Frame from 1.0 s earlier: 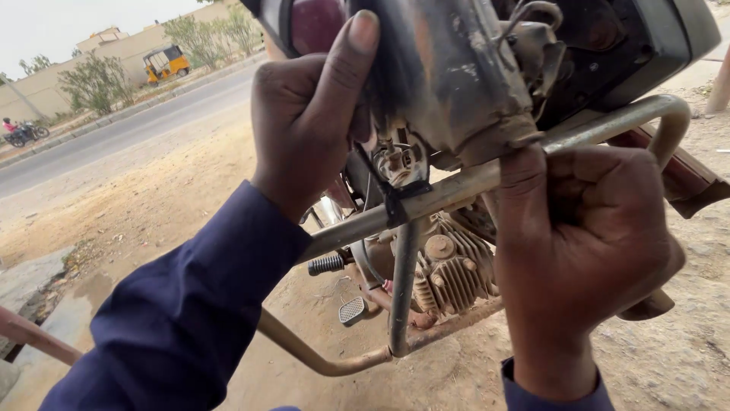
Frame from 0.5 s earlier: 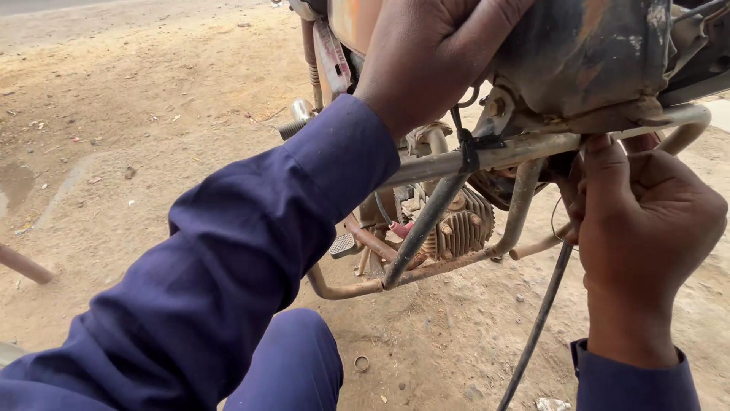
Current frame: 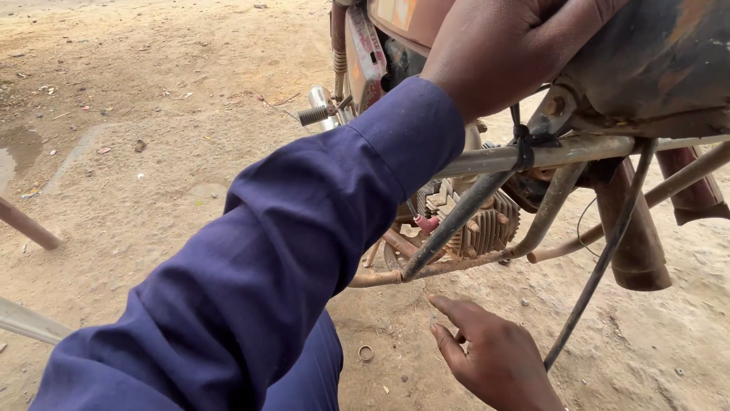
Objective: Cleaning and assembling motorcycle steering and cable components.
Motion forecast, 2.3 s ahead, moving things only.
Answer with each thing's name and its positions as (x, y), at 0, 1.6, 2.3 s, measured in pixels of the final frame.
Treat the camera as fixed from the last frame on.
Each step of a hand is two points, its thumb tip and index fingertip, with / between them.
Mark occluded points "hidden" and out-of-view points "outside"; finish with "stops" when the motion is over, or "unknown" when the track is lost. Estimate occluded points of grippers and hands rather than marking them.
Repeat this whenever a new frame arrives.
black control cable: (605, 258) hidden (646, 237)
left hand: outside/(602, 14) (578, 49)/(511, 53) (541, 43)/(496, 64)

